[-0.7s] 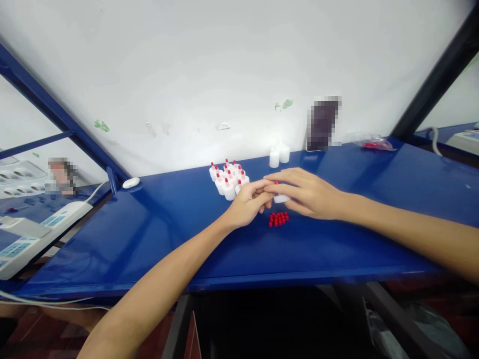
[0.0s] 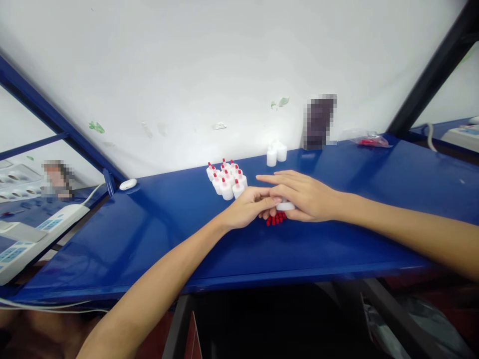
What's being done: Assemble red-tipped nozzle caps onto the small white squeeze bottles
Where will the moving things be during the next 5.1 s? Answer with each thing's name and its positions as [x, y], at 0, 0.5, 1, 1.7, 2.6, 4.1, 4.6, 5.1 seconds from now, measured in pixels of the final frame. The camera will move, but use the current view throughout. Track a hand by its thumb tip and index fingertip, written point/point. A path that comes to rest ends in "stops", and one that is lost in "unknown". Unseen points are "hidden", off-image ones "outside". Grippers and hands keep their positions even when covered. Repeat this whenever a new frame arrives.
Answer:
white nozzle cap: [284, 205] [292, 182] [287, 184] [242, 176] [252, 206] hidden hidden hidden
white nozzle cap: hidden hidden hidden hidden hidden [284, 182] [277, 197] [276, 205]
small red tip: hidden hidden hidden [250, 165] [252, 200] hidden hidden hidden
small red tip: [267, 204] [267, 204] [267, 204] [267, 204] [267, 204] [272, 191] [268, 182] hidden
left hand: [286, 200]/[282, 208] [252, 170]/[260, 185] [261, 181]/[267, 186] [251, 175]/[249, 170] [259, 204]/[256, 196] [272, 192]/[276, 193] [271, 182]/[270, 181] [275, 186]/[256, 178]
right hand: [279, 210]/[265, 197] [288, 183]/[286, 185] [285, 188]/[279, 182] [273, 195]/[260, 185] [276, 167]/[270, 154] [285, 181]/[277, 185] [281, 198]/[268, 198] [276, 205]/[258, 201]

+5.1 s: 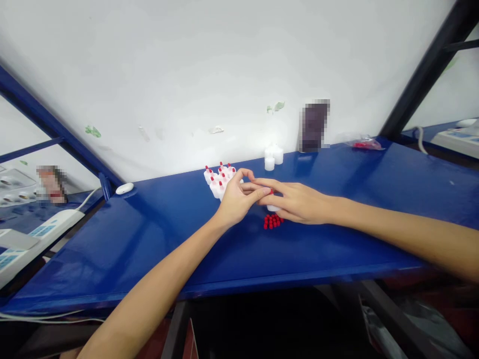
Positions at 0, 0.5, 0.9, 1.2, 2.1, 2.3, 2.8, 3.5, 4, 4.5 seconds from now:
white nozzle cap: [273, 207] [280, 203] [290, 195] [289, 190] [286, 191] [286, 187] [277, 195] [244, 184] [240, 189] [247, 194]
left hand: [272, 189]/[253, 181] [270, 186]/[267, 176] [250, 176]/[253, 177] [252, 178]/[255, 178] [251, 179]/[255, 181] [248, 179]/[254, 180] [280, 204]/[273, 193] [248, 186]/[246, 184] [250, 191]/[247, 186] [256, 189]/[251, 191]
right hand: [273, 208]/[256, 204] [275, 206]/[266, 198] [284, 197]/[293, 201] [280, 192]/[290, 196] [280, 191]/[284, 196] [280, 190]/[282, 191] [274, 202]/[270, 189] [283, 177]/[280, 173] [280, 180]/[272, 168] [269, 170]/[265, 158]

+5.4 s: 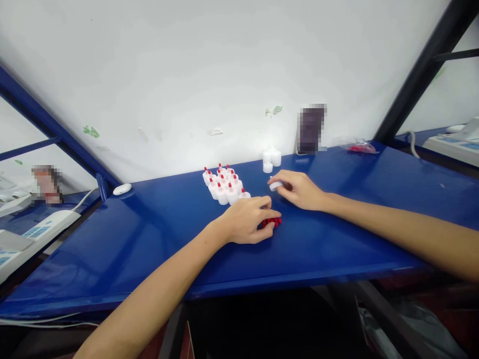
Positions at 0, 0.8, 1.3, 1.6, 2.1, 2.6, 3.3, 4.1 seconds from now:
white nozzle cap: [275, 185] [276, 184] [280, 199] [280, 200] [271, 208] [267, 213] [268, 204] [275, 183]
left hand: [272, 225]/[280, 219] [263, 211]/[261, 215] [266, 188]/[263, 186] [272, 193]/[265, 191] [271, 189]/[263, 187] [267, 189]/[265, 189] [266, 195]/[266, 194] [264, 186]/[263, 184]
right hand: [278, 187]/[269, 186] [274, 185]/[271, 187] [282, 199]/[274, 202] [282, 200]/[273, 201] [276, 199]/[263, 195] [278, 205]/[271, 203] [274, 207]/[272, 206] [275, 194]/[279, 193]

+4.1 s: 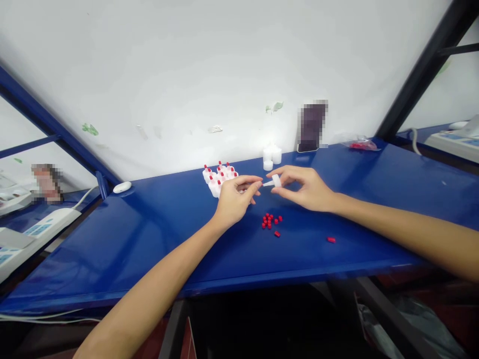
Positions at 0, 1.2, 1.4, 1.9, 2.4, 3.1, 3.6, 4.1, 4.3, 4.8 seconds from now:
white nozzle cap: [275, 181] [271, 197] [271, 201] [284, 188] [286, 177] [274, 188] [272, 192] [271, 192] [271, 192] [245, 188]
small red tip: [261, 183] hidden hidden hidden hidden hidden hidden hidden hidden [244, 179]
left hand: [264, 183]/[263, 181] [266, 184]/[258, 179] [263, 187]/[254, 180] [268, 190]/[267, 175] [305, 307]/[310, 303] [342, 344]/[342, 350] [347, 326]/[359, 322] [355, 336]/[355, 332] [344, 334]/[345, 336] [343, 328]/[341, 325]
right hand: [275, 191]/[279, 191] [277, 200]/[251, 185] [275, 202]/[248, 184] [283, 190]/[271, 186] [286, 180]/[283, 183] [274, 188]/[264, 185] [272, 196]/[264, 190] [271, 197]/[264, 190] [272, 192]/[264, 191] [245, 183]/[244, 183]

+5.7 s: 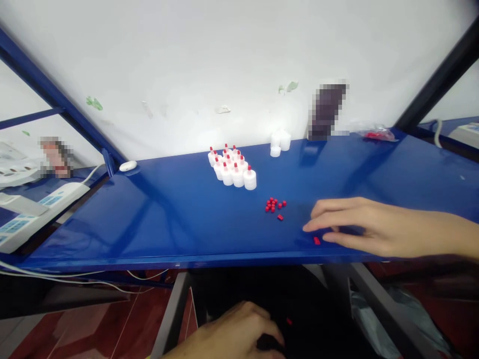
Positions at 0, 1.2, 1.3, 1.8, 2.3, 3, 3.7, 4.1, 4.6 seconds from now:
white nozzle cap: [275, 149] [275, 149] [275, 149] [276, 145] [295, 165] [290, 174] [293, 171] [301, 162] [282, 174]
small red tip: [317, 240] hidden hidden [313, 218] stops
left hand: outside/[285, 349] [279, 214]/[274, 215] [277, 212]/[274, 214] [257, 190]/[257, 197] [288, 164]/[282, 162] [282, 164]/[283, 164] [262, 157]/[259, 173] [239, 155]/[234, 158] [226, 152]/[224, 159]
right hand: [329, 239]/[305, 239] [287, 161]/[279, 152] [280, 163]/[273, 151] [277, 153]/[271, 144] [297, 165]/[289, 169] [291, 175]/[271, 161] [293, 173]/[274, 166] [298, 160]/[296, 164] [280, 179]/[278, 175]

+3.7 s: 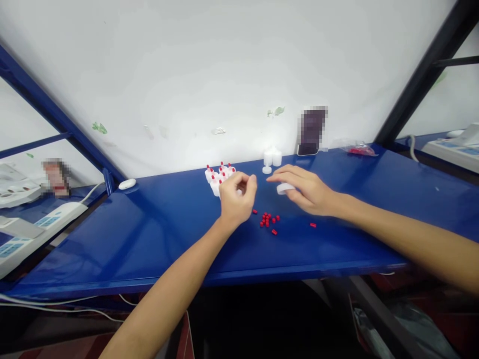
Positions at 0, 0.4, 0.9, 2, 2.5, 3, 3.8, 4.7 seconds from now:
white nozzle cap: [284, 187] [291, 179] [276, 189] [256, 186] [252, 192] [252, 191] [252, 191] hidden
white nozzle cap: [267, 170] [267, 170] [267, 170] [267, 170] [267, 170] [267, 170] [281, 189] [277, 191]
small red tip: [254, 211] [254, 211] [254, 211] [254, 211] [254, 211] [254, 211] [258, 201] [271, 177]
left hand: [255, 175]/[254, 190] [234, 174]/[229, 177] [222, 171]/[221, 177] [196, 169]/[197, 179] [198, 174]/[199, 180] [212, 180]/[202, 197] [259, 204]/[260, 205] [276, 177]/[271, 182]
right hand: [284, 189]/[267, 183] [289, 177]/[287, 181] [274, 194]/[272, 190] [252, 194]/[244, 187] [252, 186]/[250, 182] [274, 176]/[264, 169] [294, 198]/[284, 194] [283, 194]/[266, 196]

